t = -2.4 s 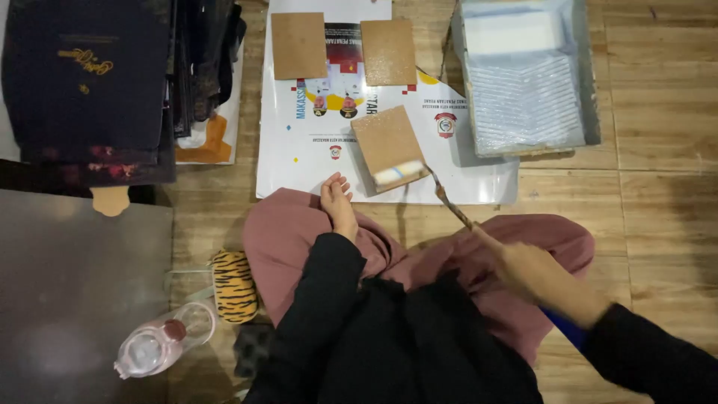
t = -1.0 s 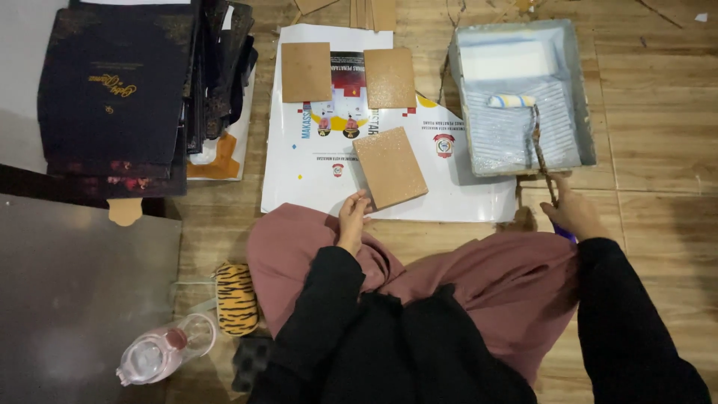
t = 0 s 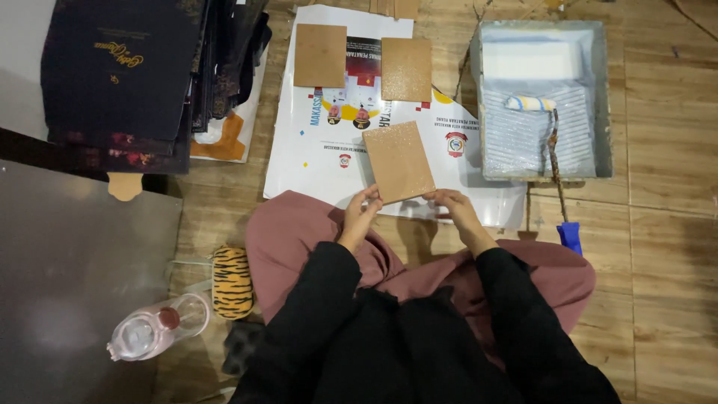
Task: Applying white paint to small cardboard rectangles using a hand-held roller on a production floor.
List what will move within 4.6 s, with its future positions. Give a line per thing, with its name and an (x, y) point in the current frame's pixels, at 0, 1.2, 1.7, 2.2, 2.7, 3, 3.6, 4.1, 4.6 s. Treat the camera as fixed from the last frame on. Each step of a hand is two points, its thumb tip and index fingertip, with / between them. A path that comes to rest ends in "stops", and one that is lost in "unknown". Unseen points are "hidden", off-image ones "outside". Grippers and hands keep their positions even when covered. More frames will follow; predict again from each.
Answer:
brown cardboard rectangle: (399, 162) (391, 158) (375, 143) outside outside stops
left hand: (380, 202)/(376, 187) (360, 197)/(363, 191) (352, 187)/(353, 183) (326, 7)/outside (357, 118)/(349, 100) (342, 171)/(331, 158) (379, 200)/(373, 188) (389, 220)/(376, 192) (381, 207)/(373, 186)
right hand: (434, 196)/(428, 195) (439, 186)/(429, 187) (443, 180)/(436, 178) (447, 168)/(435, 165) (445, 170)/(436, 168) (444, 177)/(442, 173) (431, 191)/(433, 183) stops

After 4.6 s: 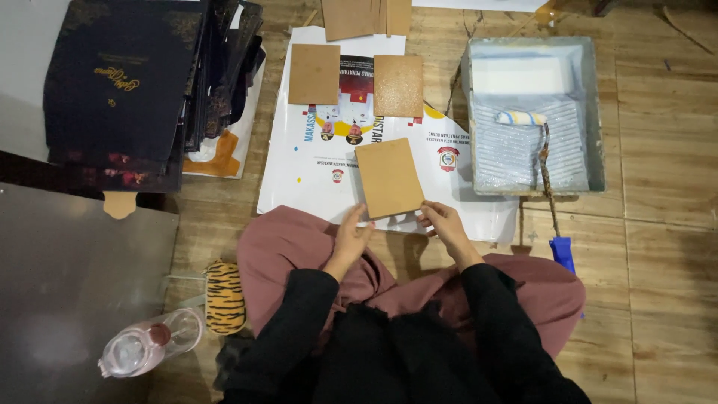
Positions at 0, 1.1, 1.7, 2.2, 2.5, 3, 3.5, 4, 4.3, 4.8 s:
paint roller with blue handle: (547, 182) (547, 182) (547, 182) (547, 182) (548, 178) (565, 184) (459, 255) (439, 217) (453, 258) (446, 207)
brown cardboard rectangle: (398, 86) (392, 88) (406, 117) (392, 177) stops
left hand: (373, 225)/(365, 204) (368, 118)/(367, 117) (372, 161)/(370, 151) (372, 219)/(367, 205) (378, 222)/(364, 211) stops
right hand: (421, 207)/(425, 205) (418, 121)/(420, 118) (432, 170)/(437, 163) (437, 210)/(432, 200) (530, 186)/(555, 169) (572, 210)/(571, 183) (498, 304)/(479, 267) (457, 248)/(442, 217) (488, 310)/(470, 267) (458, 226)/(446, 198)

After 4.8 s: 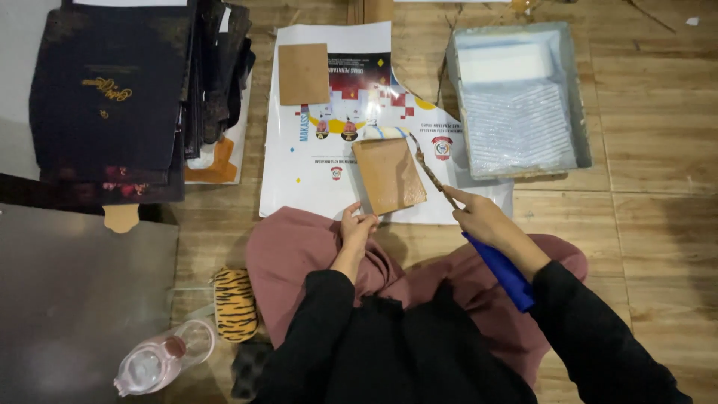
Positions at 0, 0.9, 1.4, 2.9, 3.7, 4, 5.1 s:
paint roller with blue handle: (449, 198) (429, 209) (462, 259) (561, 158) (543, 170) stops
brown cardboard rectangle: (389, 174) (389, 174) (389, 174) (389, 174) (391, 178) (394, 180) outside
left hand: (375, 220)/(359, 205) (377, 221)/(358, 205) (347, 208)/(339, 204) (369, 216)/(357, 202) (370, 220)/(364, 208) (368, 222)/(364, 208) (363, 213)/(353, 188)
right hand: (461, 215)/(447, 189) (444, 239)/(430, 209) (499, 306)/(473, 264) (582, 186)/(576, 163) (431, 205)/(429, 197) (431, 213)/(432, 202) (474, 82)/(473, 77)

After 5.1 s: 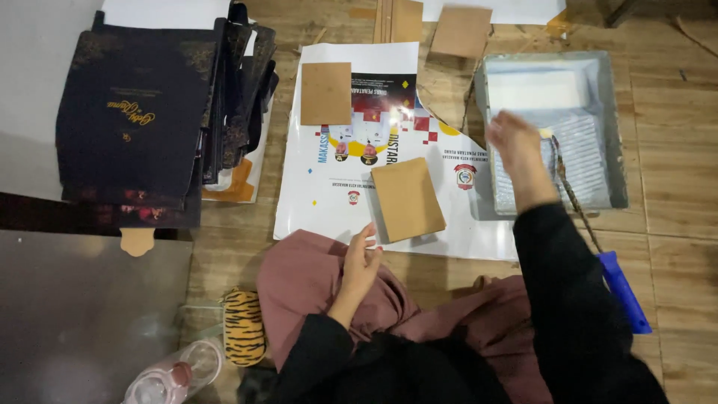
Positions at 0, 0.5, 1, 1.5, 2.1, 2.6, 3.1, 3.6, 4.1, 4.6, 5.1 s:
paint roller with blue handle: (574, 204) (570, 206) (564, 206) (562, 168) (586, 231) (648, 266) (606, 198) (610, 199) (507, 263) (475, 284) (453, 228)
brown cardboard rectangle: (461, 31) (456, 67) stops
left hand: (380, 251)/(372, 224) (389, 253)/(389, 250) (392, 249)/(383, 257) (381, 243)/(386, 246) (385, 243)/(389, 248) (383, 243)/(388, 249) (381, 242)/(387, 248) stops
right hand: (505, 119)/(504, 112) (570, 224)/(574, 215) (569, 225)/(581, 223) (573, 183)/(566, 160) (609, 261)/(592, 232) (674, 304)/(658, 270) (626, 225)/(613, 199) (632, 228)/(620, 202) (518, 285)/(506, 252) (489, 333)/(476, 292) (461, 260)/(457, 228)

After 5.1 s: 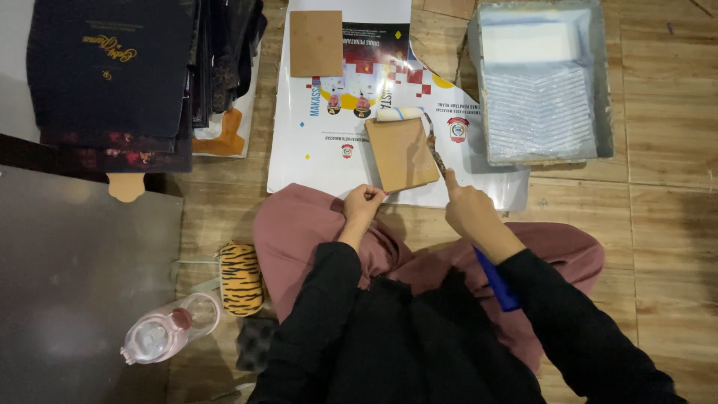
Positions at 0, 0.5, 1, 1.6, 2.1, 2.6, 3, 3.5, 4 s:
paint roller with blue handle: (447, 177) (471, 224) (447, 187) (434, 176) (463, 239) (463, 242) (478, 217) (485, 244) (468, 200)
left hand: (383, 195)/(380, 195) (382, 196)/(379, 194) (349, 184)/(345, 175) (339, 183)/(333, 173) (336, 182)/(331, 173) (334, 183)/(330, 173) (334, 182)/(330, 172) (335, 182)/(330, 172) (340, 183)/(331, 173)
right hand: (457, 201)/(452, 171) (497, 266)/(482, 226) (468, 220)/(455, 186) (451, 201)/(439, 170) (490, 296)/(477, 241) (492, 290)/(474, 244) (500, 250)/(486, 218) (510, 286)/(497, 248) (477, 229)/(474, 200)

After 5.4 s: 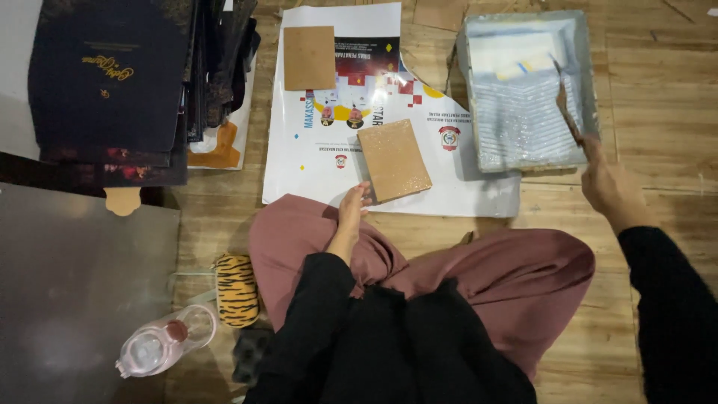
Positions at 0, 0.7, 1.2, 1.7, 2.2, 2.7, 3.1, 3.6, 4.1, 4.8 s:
paint roller with blue handle: (578, 137) (557, 165) stops
left hand: (359, 189)/(368, 184) (363, 190)/(368, 185) (365, 193)/(368, 188) (372, 198)/(370, 188) (374, 198)/(372, 187) (372, 198)/(369, 187) (370, 197)/(368, 189) (368, 198)/(368, 192) (373, 201)/(372, 197) (371, 203)/(365, 194)
right hand: (594, 171)/(585, 137) (500, 183)/(502, 168) (430, 191)/(429, 181) (426, 193)/(430, 181) (425, 195)/(429, 183) (423, 199)/(421, 191) (431, 193)/(430, 186) (432, 193)/(431, 186) (430, 190)/(430, 185) (428, 188)/(428, 186)

